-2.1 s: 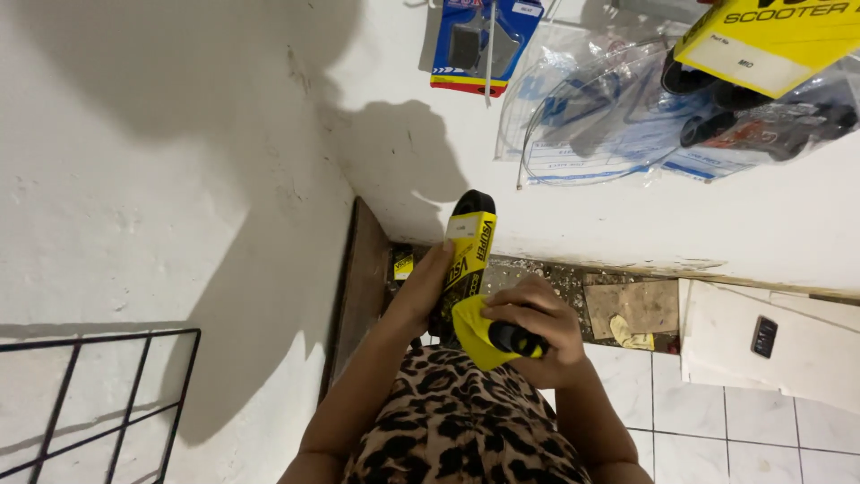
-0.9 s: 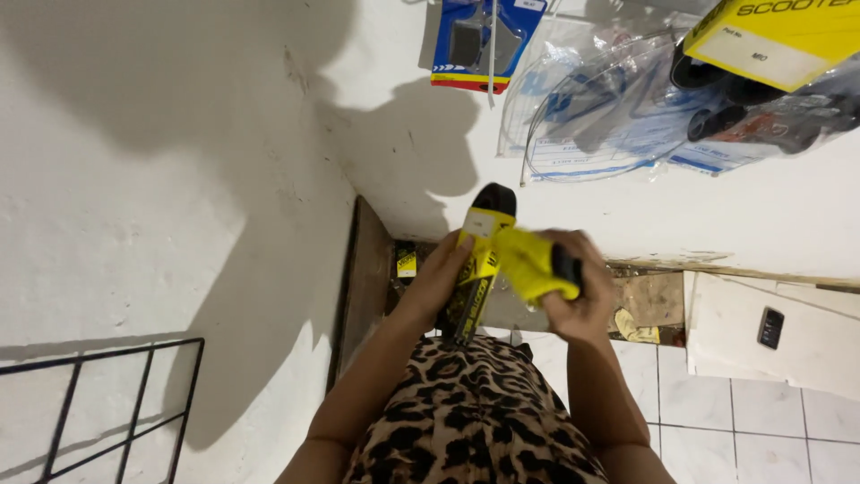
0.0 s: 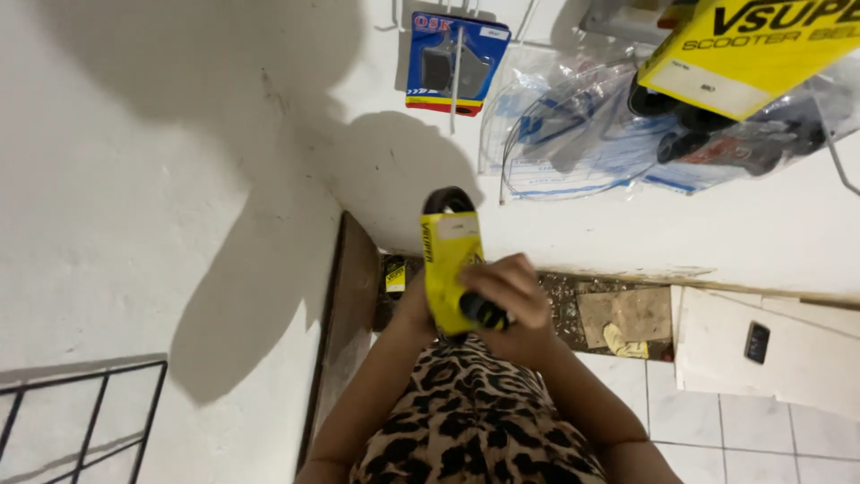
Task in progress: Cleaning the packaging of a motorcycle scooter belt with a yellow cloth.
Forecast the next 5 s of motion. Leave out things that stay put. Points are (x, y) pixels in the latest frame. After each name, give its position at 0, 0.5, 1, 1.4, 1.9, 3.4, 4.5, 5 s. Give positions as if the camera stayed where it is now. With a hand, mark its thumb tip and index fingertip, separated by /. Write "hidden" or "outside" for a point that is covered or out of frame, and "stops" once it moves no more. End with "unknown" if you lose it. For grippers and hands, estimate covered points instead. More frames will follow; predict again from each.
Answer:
scooter belt in yellow and black sleeve: (451, 253) (450, 252) (440, 252) (442, 231) (433, 224) (447, 238) stops
yellow cloth with black edge: (464, 298) (489, 244) (480, 230) (411, 264) (405, 253) (418, 278) (440, 284) (458, 278)
left hand: (435, 240)/(475, 260) (415, 236)/(449, 239) (428, 236)/(443, 239) (403, 224)/(438, 236) (388, 213)/(421, 222) (410, 238)/(436, 252) (415, 250)/(443, 259) (416, 245)/(454, 246)
right hand: (459, 312)/(463, 275) (482, 262)/(498, 231) (470, 253)/(495, 221) (412, 285)/(428, 251) (404, 269)/(424, 232) (416, 287)/(438, 256) (434, 300)/(452, 269) (463, 292)/(476, 265)

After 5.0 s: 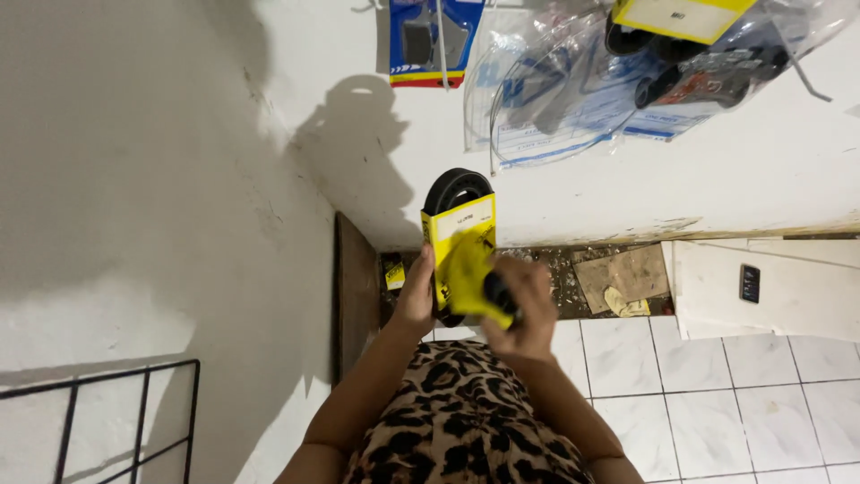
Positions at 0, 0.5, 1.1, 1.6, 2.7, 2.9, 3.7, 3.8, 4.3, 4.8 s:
scooter belt in yellow and black sleeve: (457, 242) (445, 233) (440, 217) (457, 211) (447, 201) (408, 198) (409, 215) (420, 222) (438, 222) (438, 219)
yellow cloth with black edge: (477, 278) (471, 280) (440, 310) (459, 308) (475, 236) (463, 273) (439, 311) (460, 274) (495, 248) (495, 245)
left hand: (426, 249)/(463, 243) (403, 244)/(445, 227) (393, 229)/(433, 213) (418, 223)/(453, 211) (409, 229)/(442, 205) (365, 224)/(409, 193) (363, 239)/(407, 216) (370, 242)/(417, 221) (391, 242)/(437, 222) (389, 237)/(430, 218)
right hand: (484, 292)/(494, 263) (467, 293)/(483, 261) (444, 309)/(454, 283) (466, 311)/(472, 281) (480, 246)/(483, 218) (467, 277)/(461, 247) (443, 319)/(443, 281) (458, 291)/(463, 261) (486, 263)/(498, 244) (488, 258)/(501, 236)

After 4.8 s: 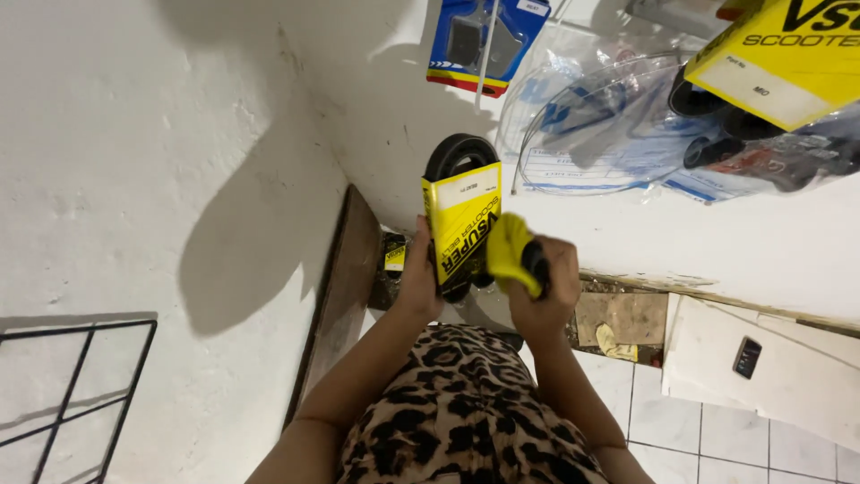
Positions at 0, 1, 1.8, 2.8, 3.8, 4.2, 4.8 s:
scooter belt in yellow and black sleeve: (464, 219) (474, 234) (470, 249) (467, 251) stops
yellow cloth with black edge: (515, 254) (471, 324) (509, 270) (511, 267) (529, 263) (533, 262) (558, 258)
left hand: (413, 224)/(455, 217) (437, 234)/(468, 236) (428, 240)/(471, 247) (426, 248)/(453, 250) (428, 248)/(456, 255) (421, 243)/(447, 255) (418, 245)/(446, 250)
right hand: (504, 265)/(522, 247) (472, 329)/(478, 298) (504, 289)/(513, 255) (508, 295)/(519, 254) (520, 281)/(538, 251) (526, 284)/(545, 259) (556, 255)/(570, 241)

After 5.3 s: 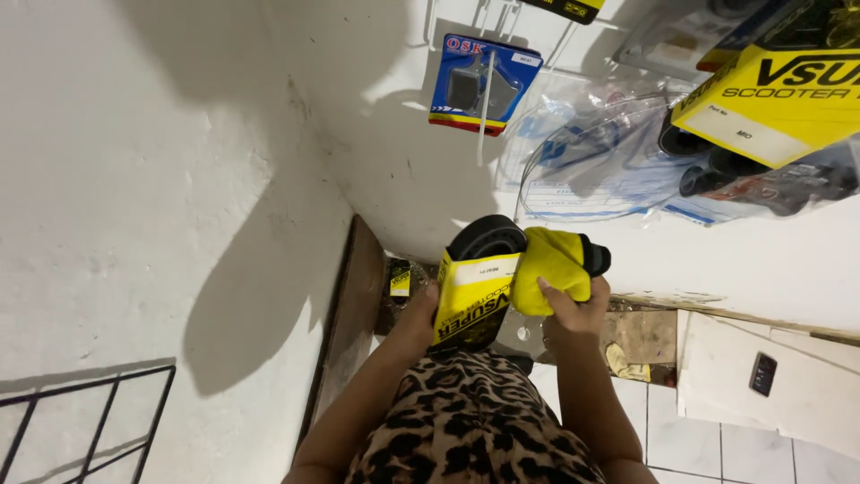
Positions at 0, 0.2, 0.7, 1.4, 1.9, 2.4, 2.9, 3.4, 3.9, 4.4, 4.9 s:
scooter belt in yellow and black sleeve: (477, 285) (471, 266) (473, 266) (467, 271) (446, 269) (447, 253) (455, 262) (476, 233) (486, 239) (476, 256) (452, 255)
yellow cloth with black edge: (555, 270) (541, 274) (532, 285) (537, 282) (518, 270) (548, 265) (545, 248) (558, 199) (501, 278) (505, 254) (485, 228)
left hand: (438, 288)/(457, 281) (430, 271)/(459, 264) (435, 273)/(460, 258) (429, 274)/(449, 284) (408, 257)/(440, 270) (407, 251)/(437, 256) (441, 223)/(439, 244) (444, 219)/(466, 232) (458, 238)/(477, 247) (451, 253)/(469, 261) (425, 252)/(450, 257)
right hand: (534, 286)/(555, 260) (528, 283)/(551, 256) (520, 290)/(541, 272) (525, 285)/(547, 260) (512, 282)/(535, 255) (566, 264)/(578, 245) (554, 239)/(559, 229) (548, 217)/(573, 179) (500, 280)/(508, 260) (514, 257)/(519, 242) (477, 240)/(497, 218)

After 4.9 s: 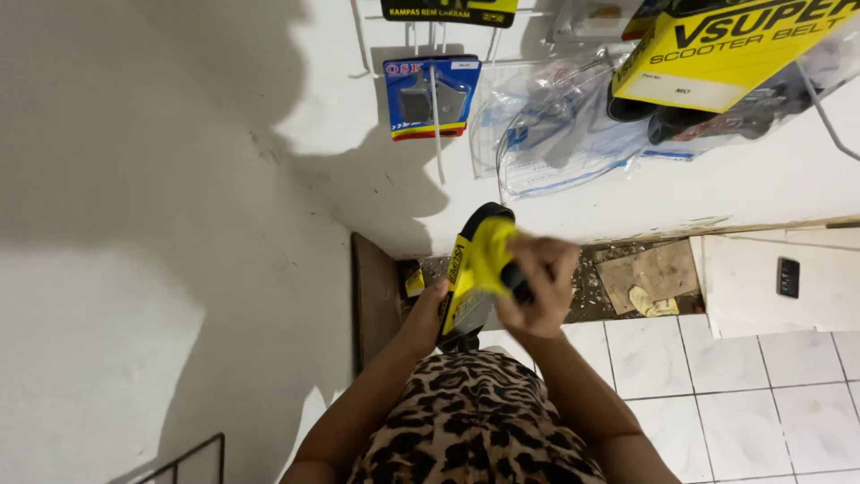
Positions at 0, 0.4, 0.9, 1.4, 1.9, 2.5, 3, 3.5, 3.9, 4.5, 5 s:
scooter belt in yellow and black sleeve: (469, 277) (461, 252) (462, 245) (464, 263) (462, 278) (475, 301) (476, 296) (470, 283) (461, 274) (487, 317) (472, 294)
yellow cloth with black edge: (497, 258) (475, 275) (530, 264) (514, 306) (540, 313) (535, 282) (557, 293) (526, 317) (507, 327) (539, 289) (544, 287)
left hand: (442, 282)/(467, 277) (443, 283)/(458, 253) (479, 298)/(435, 213) (472, 300)/(443, 221) (465, 297)/(447, 236) (465, 308)/(482, 269) (478, 324)/(464, 258) (492, 323)/(442, 248) (484, 315)/(438, 242) (487, 335)/(490, 272) (471, 327)/(455, 250)
right hand: (492, 273)/(506, 246) (479, 296)/(496, 254) (514, 279)/(538, 246) (505, 308)/(512, 295) (520, 330)/(547, 290) (542, 298)/(528, 261) (554, 296)/(564, 273) (523, 320)/(533, 298) (499, 342)/(515, 311) (537, 295)/(534, 267) (533, 295)/(544, 268)

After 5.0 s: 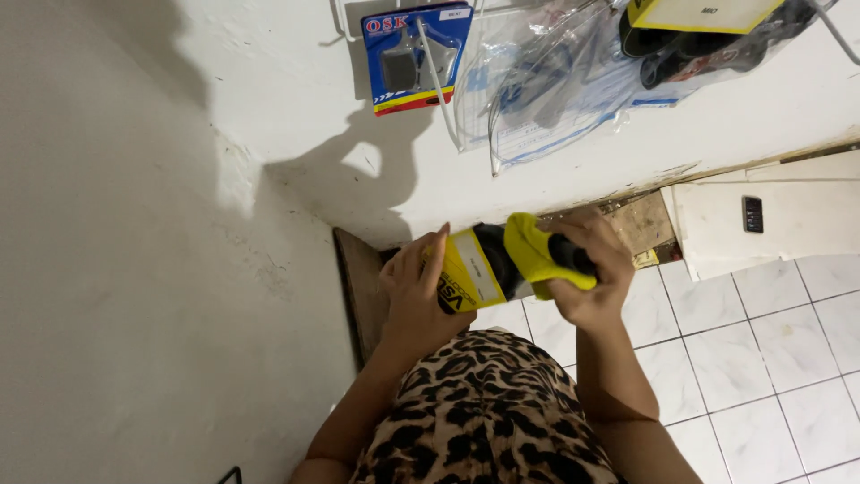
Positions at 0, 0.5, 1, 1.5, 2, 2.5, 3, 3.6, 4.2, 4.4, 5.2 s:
scooter belt in yellow and black sleeve: (469, 269) (443, 246) (467, 275) (490, 304) (502, 317) (529, 363) (505, 328) (489, 314) (467, 263) (458, 253) (457, 254)
yellow cloth with black edge: (544, 254) (525, 304) (520, 295) (645, 277) (598, 322) (579, 294) (604, 310) (600, 320) (569, 275) (563, 271) (560, 284)
left hand: (471, 303)/(447, 224) (468, 295)/(413, 220) (491, 332)/(459, 240) (515, 356)/(481, 255) (521, 369)/(492, 265) (530, 409)/(531, 303) (512, 360)/(500, 282) (505, 346)/(477, 269) (476, 302)/(439, 222) (472, 297)/(433, 213) (477, 295)/(440, 212)
right hand: (534, 264)/(543, 234) (523, 315)/(524, 283) (516, 327)/(514, 276) (664, 279)/(654, 257) (586, 341)/(582, 288) (578, 302)/(565, 279) (604, 324)/(598, 286) (595, 330)/(593, 299) (566, 267)/(566, 253) (562, 266)/(560, 248) (562, 280)/(556, 262)

